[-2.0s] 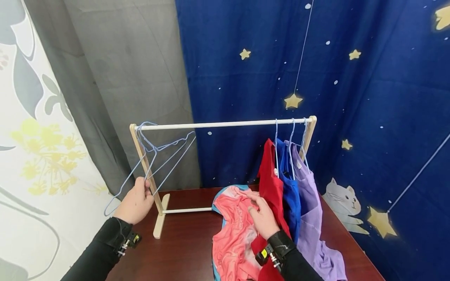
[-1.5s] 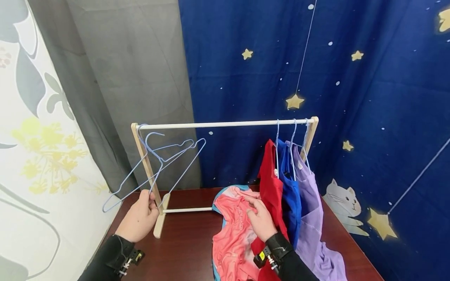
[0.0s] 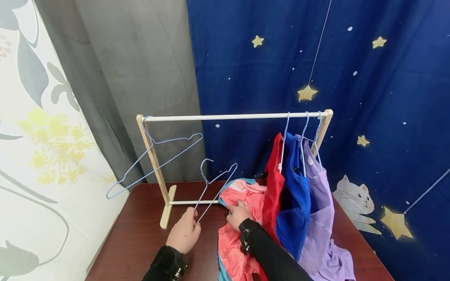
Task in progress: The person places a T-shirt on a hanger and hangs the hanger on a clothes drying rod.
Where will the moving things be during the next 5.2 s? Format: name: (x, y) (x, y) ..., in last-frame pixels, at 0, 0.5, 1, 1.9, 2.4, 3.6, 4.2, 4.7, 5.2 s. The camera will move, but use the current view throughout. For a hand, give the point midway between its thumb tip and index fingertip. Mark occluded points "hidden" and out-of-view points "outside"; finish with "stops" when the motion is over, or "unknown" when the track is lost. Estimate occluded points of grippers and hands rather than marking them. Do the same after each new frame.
light blue wire hanger: (212, 190) (218, 187) (216, 188) (219, 199) (223, 205) (230, 199) (231, 199) (229, 196) (228, 201)
coral pink T-shirt: (237, 236) (235, 227) (234, 228) (238, 231) (239, 235) (237, 235) (236, 236) (230, 236) (227, 237)
left hand: (201, 220) (209, 216) (208, 219) (206, 230) (209, 235) (220, 230) (223, 229) (226, 226) (228, 228)
right hand: (232, 212) (233, 208) (244, 197) (263, 177) (264, 176) (250, 181) (243, 182) (234, 186) (230, 190)

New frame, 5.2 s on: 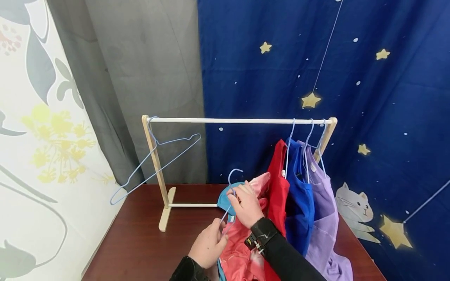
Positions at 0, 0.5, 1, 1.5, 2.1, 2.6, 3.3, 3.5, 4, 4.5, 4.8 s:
light blue wire hanger: (231, 205) (235, 208) (240, 204) (243, 199) (245, 198) (243, 198) (239, 201) (238, 202) (243, 197) (245, 192) (244, 191)
left hand: (230, 232) (228, 224) (231, 240) (223, 245) (209, 249) (216, 230) (232, 218) (234, 216) (226, 224) (222, 227) (219, 229)
right hand: (233, 194) (241, 190) (244, 189) (250, 183) (252, 183) (247, 187) (240, 192) (240, 192) (245, 186) (251, 181) (257, 180)

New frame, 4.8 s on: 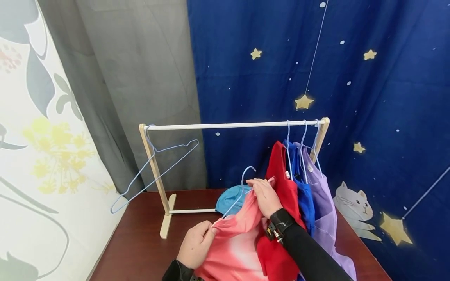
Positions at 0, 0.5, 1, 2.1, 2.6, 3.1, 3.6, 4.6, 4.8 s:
light blue wire hanger: (242, 194) (239, 195) (237, 187) (264, 157) (268, 155) (268, 155) (266, 156) (266, 153) (266, 153)
coral pink T-shirt: (235, 246) (233, 242) (240, 233) (261, 229) (264, 230) (265, 228) (264, 230) (262, 201) (262, 201)
left hand: (218, 232) (211, 234) (221, 230) (268, 193) (271, 189) (273, 188) (270, 189) (224, 217) (207, 215)
right hand: (254, 182) (267, 179) (269, 173) (269, 148) (271, 144) (272, 148) (272, 161) (227, 196) (230, 203)

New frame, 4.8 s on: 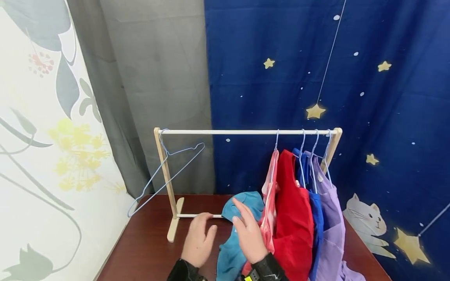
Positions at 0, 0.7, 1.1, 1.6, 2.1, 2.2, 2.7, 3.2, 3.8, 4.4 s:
light blue wire hanger: (168, 165) (171, 165) (172, 164) (170, 157) (181, 181) (183, 183) (194, 198) (200, 208) (203, 211) (204, 211)
left hand: (215, 219) (155, 188) (161, 190) (161, 190) (174, 215) (177, 217) (188, 231) (193, 242) (196, 244) (195, 245)
right hand: (238, 209) (256, 221) (257, 224) (257, 225) (253, 229) (252, 229) (248, 230) (236, 227) (230, 223) (239, 207)

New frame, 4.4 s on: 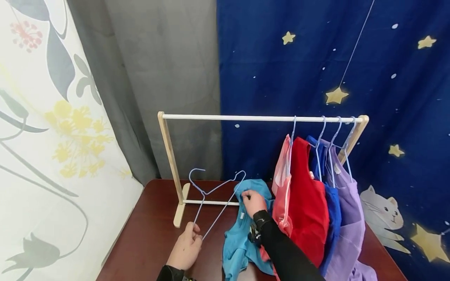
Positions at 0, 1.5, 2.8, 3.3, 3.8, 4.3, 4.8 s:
light blue wire hanger: (212, 201) (227, 203) (231, 201) (232, 197) (239, 201) (242, 200) (247, 192)
left hand: (203, 234) (214, 231) (225, 229) (230, 225) (235, 221) (228, 209) (221, 223)
right hand: (247, 196) (266, 178) (244, 183) (238, 185) (242, 190) (249, 184) (256, 177)

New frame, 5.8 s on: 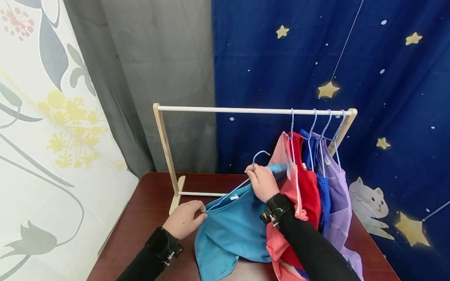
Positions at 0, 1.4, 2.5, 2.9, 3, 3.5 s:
light blue wire hanger: (244, 183) (241, 186) (238, 173) (243, 169) (247, 167) hidden
teal T-shirt: (233, 228) (238, 223) (238, 217) (242, 217) (243, 215) hidden
left hand: (209, 216) (220, 210) (218, 208) (232, 211) (239, 211) unknown
right hand: (251, 171) (244, 174) (248, 165) (248, 160) (251, 156) unknown

